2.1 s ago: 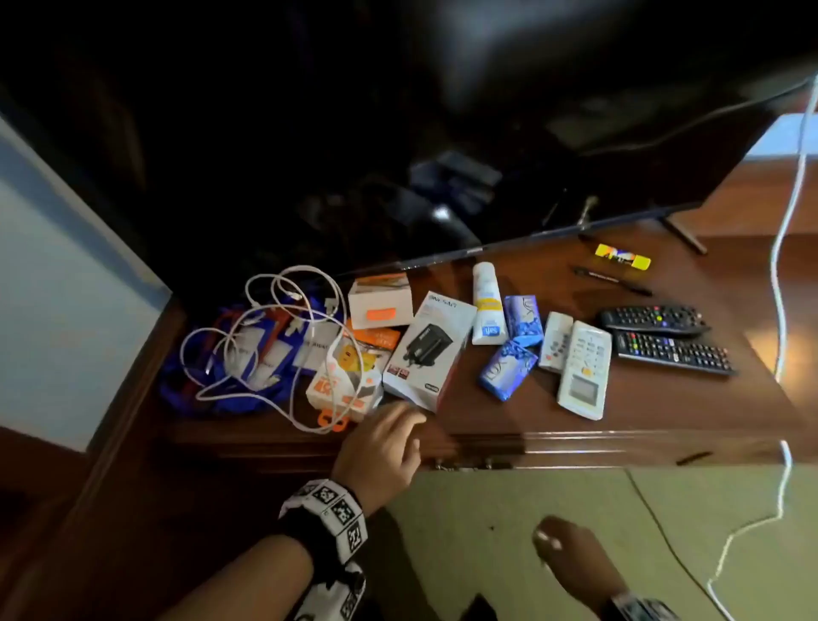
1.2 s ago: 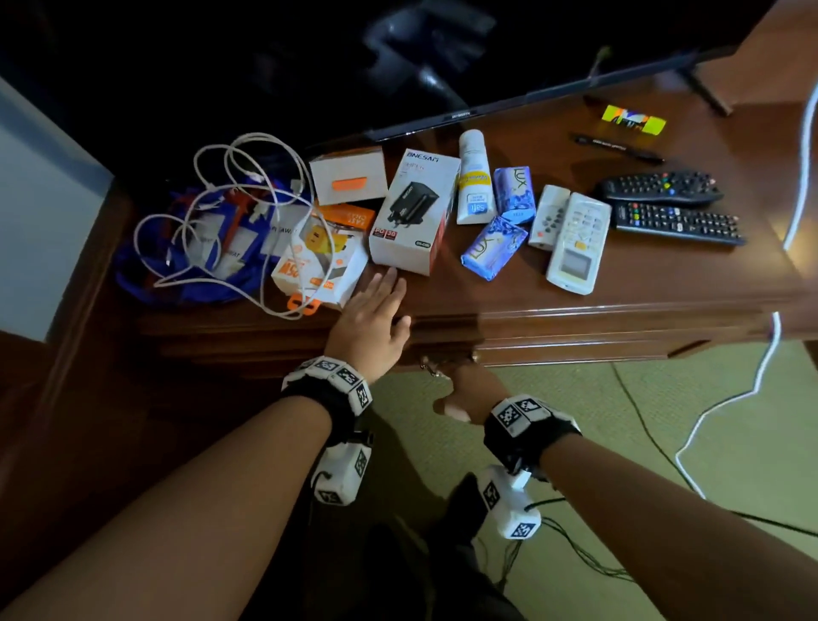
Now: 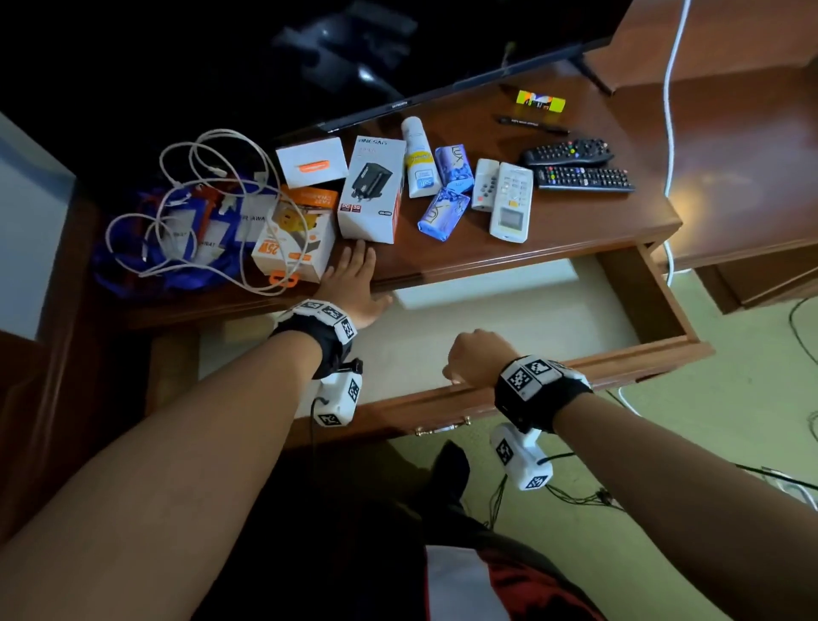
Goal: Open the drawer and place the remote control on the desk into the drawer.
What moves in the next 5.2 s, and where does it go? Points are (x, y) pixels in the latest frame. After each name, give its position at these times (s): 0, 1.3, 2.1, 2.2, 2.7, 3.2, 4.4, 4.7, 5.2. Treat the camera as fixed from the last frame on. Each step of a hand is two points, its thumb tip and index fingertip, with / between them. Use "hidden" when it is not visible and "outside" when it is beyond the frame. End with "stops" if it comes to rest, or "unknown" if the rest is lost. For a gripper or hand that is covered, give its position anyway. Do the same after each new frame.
rectangular black remote: (583, 179) (583, 179) (584, 187) (587, 194) (625, 291) (642, 336) (617, 378) (635, 382) (641, 380)
rounded black remote: (566, 152) (566, 152) (578, 149) (578, 151) (590, 183) (601, 298) (584, 345) (595, 345) (606, 363)
left hand: (389, 295)/(369, 250) (400, 248)/(396, 242) (567, 152)/(562, 132) (568, 158)/(562, 135) (575, 204)/(570, 174) (599, 328)/(586, 306) (590, 355)/(578, 358) (598, 339)/(572, 318) (607, 353)/(582, 327)
right hand: (453, 374)/(461, 382) (586, 246)/(586, 260) (596, 189)/(608, 183) (598, 200)/(613, 195) (656, 292)/(649, 281) (657, 325)/(641, 316) (599, 333)/(578, 318) (612, 343)/(599, 334) (628, 346)/(609, 341)

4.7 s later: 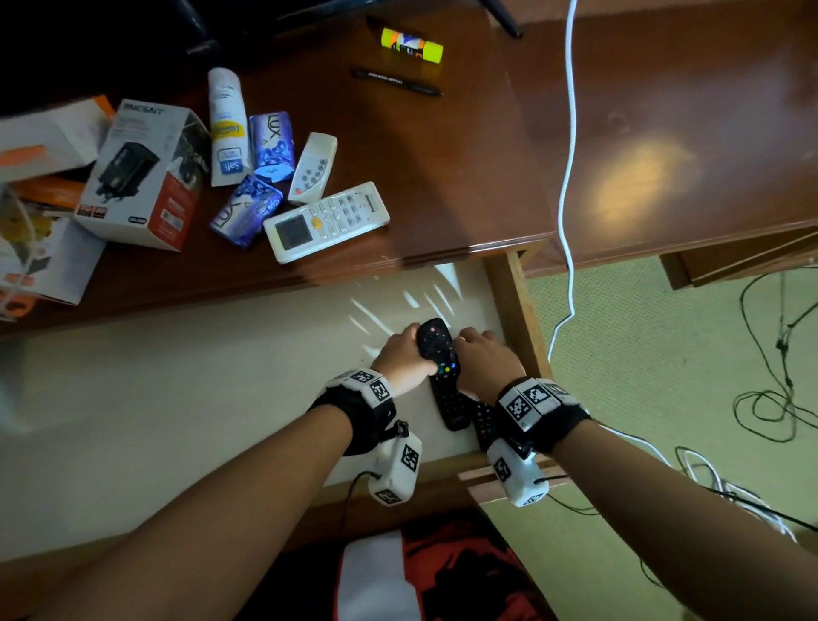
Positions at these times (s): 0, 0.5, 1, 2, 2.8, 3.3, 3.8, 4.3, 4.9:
rectangular black remote: (483, 416) (490, 414) (503, 394) (512, 391) stops
rounded black remote: (444, 373) (453, 394) (473, 390) (469, 382) stops
white remote with display: (327, 222) (327, 222) (327, 222) (338, 238) (438, 344) (412, 363) (406, 375) (432, 412) (442, 410)
small white remote: (313, 168) (313, 168) (313, 168) (317, 166) (390, 271) (357, 396) (375, 397) (390, 406) (412, 426)
left hand: (439, 371)/(428, 336) (448, 388)/(441, 346) (457, 392)/(462, 356) (308, 185)/(307, 167) (381, 299)/(383, 247) (341, 413)/(361, 369) (347, 390)/(364, 359) (388, 407)/(376, 370) (416, 436)/(409, 404)
right hand: (462, 372)/(458, 355) (478, 376)/(466, 365) (476, 375)/(475, 361) (359, 252)/(355, 234) (414, 350)/(437, 315) (394, 375)/(401, 308) (387, 386)/(393, 333) (412, 380)/(406, 361) (426, 370)/(423, 362)

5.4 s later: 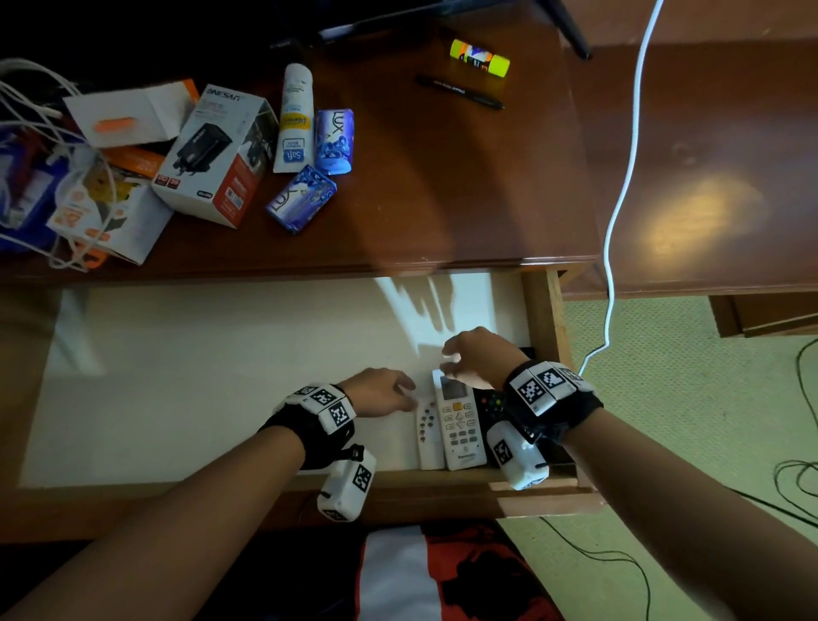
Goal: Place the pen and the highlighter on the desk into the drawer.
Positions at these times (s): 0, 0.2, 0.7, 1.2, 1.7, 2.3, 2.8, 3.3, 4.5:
black pen: (460, 91) (460, 91) (460, 91) (455, 90) (479, 129) (490, 262) (461, 318) (486, 308) (510, 305)
yellow glue stick: (479, 58) (479, 58) (479, 58) (476, 59) (513, 124) (515, 307) (497, 317) (499, 302) (517, 320)
left hand: (419, 404)/(417, 384) (400, 331)/(404, 324) (393, 148)/(403, 147) (432, 102)/(444, 91) (451, 107)/(459, 101) (481, 273)/(480, 270) (468, 313)/(469, 313) (480, 295)/(489, 308) (444, 331)/(451, 338)
right hand: (442, 366)/(442, 353) (436, 315)/(442, 325) (486, 101)/(490, 117) (477, 77)/(475, 52) (520, 137)/(525, 124) (511, 319)/(522, 295) (496, 330)/(510, 309) (501, 333)/(505, 313) (488, 337)/(492, 331)

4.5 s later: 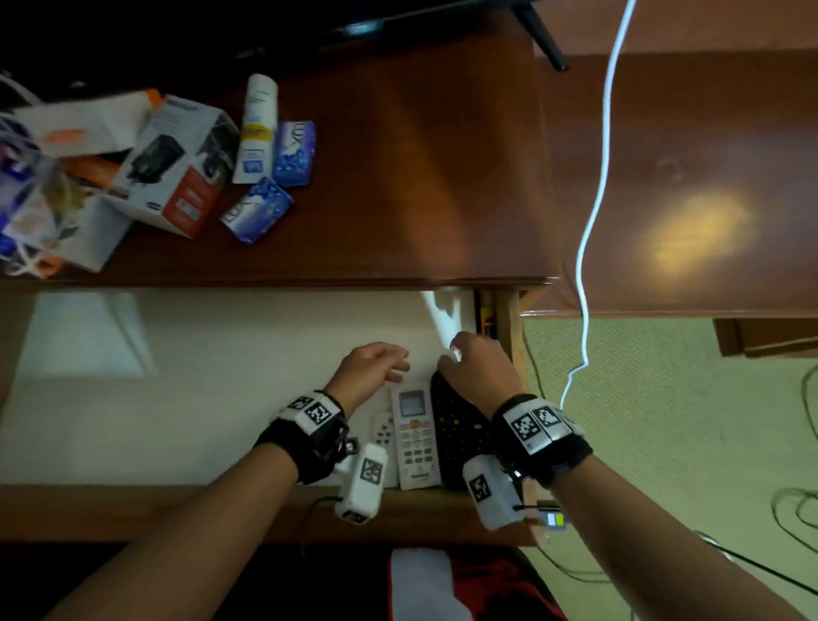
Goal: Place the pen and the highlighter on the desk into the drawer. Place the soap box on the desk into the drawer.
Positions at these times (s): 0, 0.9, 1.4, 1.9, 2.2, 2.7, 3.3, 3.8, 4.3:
blue Lux soap bar: (257, 210) (262, 204) (232, 262) (289, 392) (310, 420) (321, 448) (330, 450) (343, 461) (343, 469)
blue Lux soap bar: (294, 152) (298, 150) (299, 161) (338, 309) (354, 368) (342, 380) (353, 390) (347, 400) (348, 406)
left hand: (400, 348)/(410, 354) (273, 260)/(263, 221) (246, 288)/(227, 247) (299, 418)/(291, 392) (324, 446)/(309, 410) (323, 434)/(311, 438) (332, 462)/(330, 424) (349, 460)/(344, 445) (346, 472)/(342, 437)
right hand: (444, 356)/(452, 348) (289, 178)/(308, 152) (289, 177)/(313, 171) (330, 339)/(348, 339) (350, 395)/(371, 387) (343, 385)/(337, 350) (345, 391)/(359, 360) (341, 400)/(355, 371) (360, 391)/(368, 386)

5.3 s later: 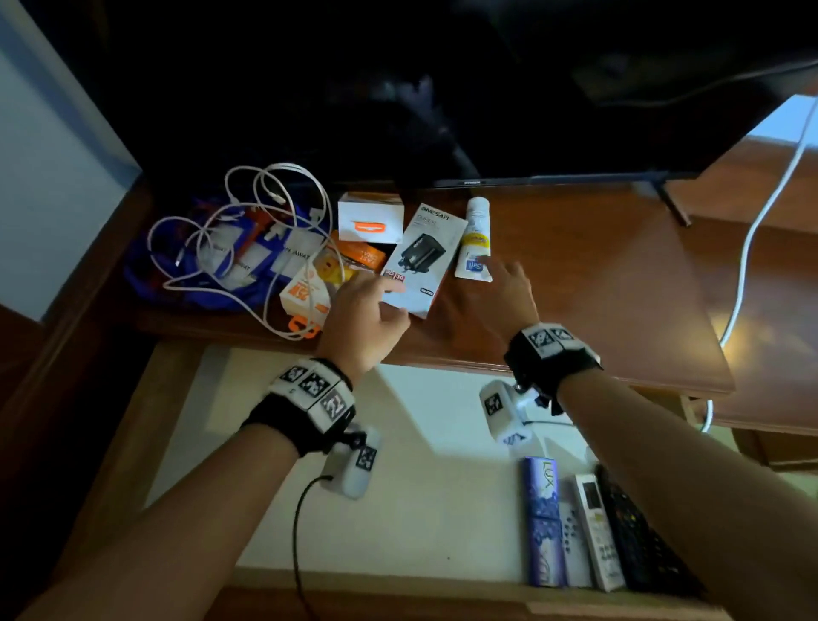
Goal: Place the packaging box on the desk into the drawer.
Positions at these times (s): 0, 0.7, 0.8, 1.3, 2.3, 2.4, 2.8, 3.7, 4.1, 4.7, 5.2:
white and yellow tube: (476, 239) (502, 303) (505, 313) (536, 420) (500, 514) (504, 520) (514, 528) (528, 532) (506, 524) stops
white Onesam charger box: (423, 257) (441, 266) (446, 277) (473, 370) (442, 472) (448, 491) (461, 516) (479, 516) (477, 521) (460, 524) (460, 524)
left hand: (401, 314)/(402, 293) (453, 320)/(428, 291) (455, 335)/(429, 303) (471, 436)/(436, 369) (453, 542)/(402, 439) (449, 534)/(403, 428) (456, 521)/(452, 444) (463, 531)/(453, 469) (461, 540)/(441, 492) (363, 334)/(366, 317) (325, 327)/(318, 279)
right hand: (466, 292)/(471, 266) (483, 339)/(500, 323) (495, 347)/(518, 336) (518, 452)/(541, 427) (479, 497)/(489, 456) (487, 501)/(493, 462) (510, 499)/(499, 470) (511, 487)/(511, 466) (482, 454)/(475, 454) (415, 303)/(415, 316) (326, 233)/(374, 212)

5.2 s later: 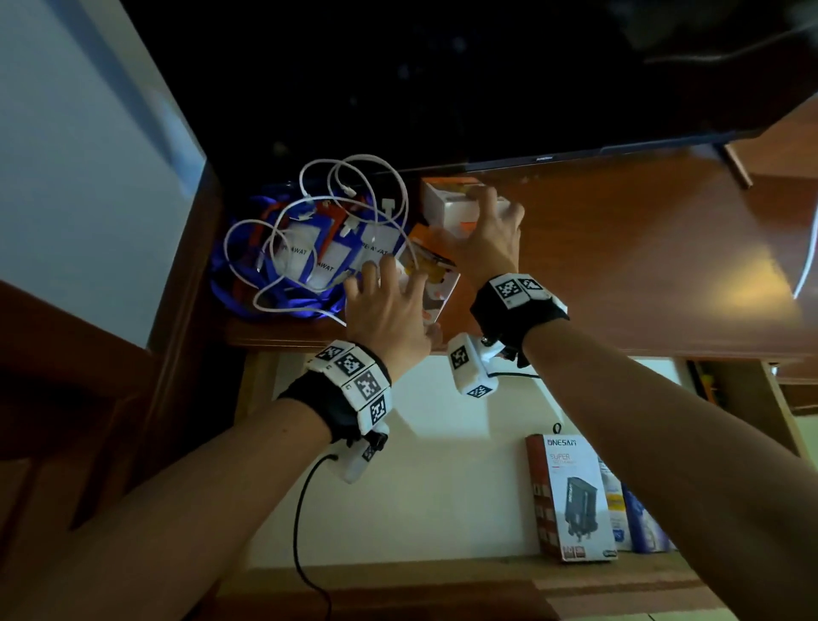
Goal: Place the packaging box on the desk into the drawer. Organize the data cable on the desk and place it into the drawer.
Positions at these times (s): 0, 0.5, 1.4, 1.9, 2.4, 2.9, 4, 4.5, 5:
orange and white charger box: (458, 209) (555, 297) (537, 468) (516, 487) (526, 492) (520, 513) (536, 520) (522, 523) (522, 523)
orange and white charger box: (419, 275) (423, 271) (489, 258) (516, 443) (415, 462) (445, 496) (468, 513) (461, 513) (461, 513)
left hand: (431, 326)/(417, 277) (453, 317)/(401, 257) (517, 305)/(462, 221) (499, 478)/(521, 382) (395, 486)/(454, 453) (441, 485)/(442, 433) (486, 514)/(435, 445) (347, 424)/(317, 381) (297, 380)/(260, 307)
right hand: (424, 228)/(466, 201) (571, 315)/(600, 300) (554, 449)/(555, 437) (539, 462)/(518, 426) (536, 462)/(508, 440) (522, 469)/(496, 457) (495, 475)/(494, 457) (451, 386)/(447, 391) (340, 331)/(351, 300)

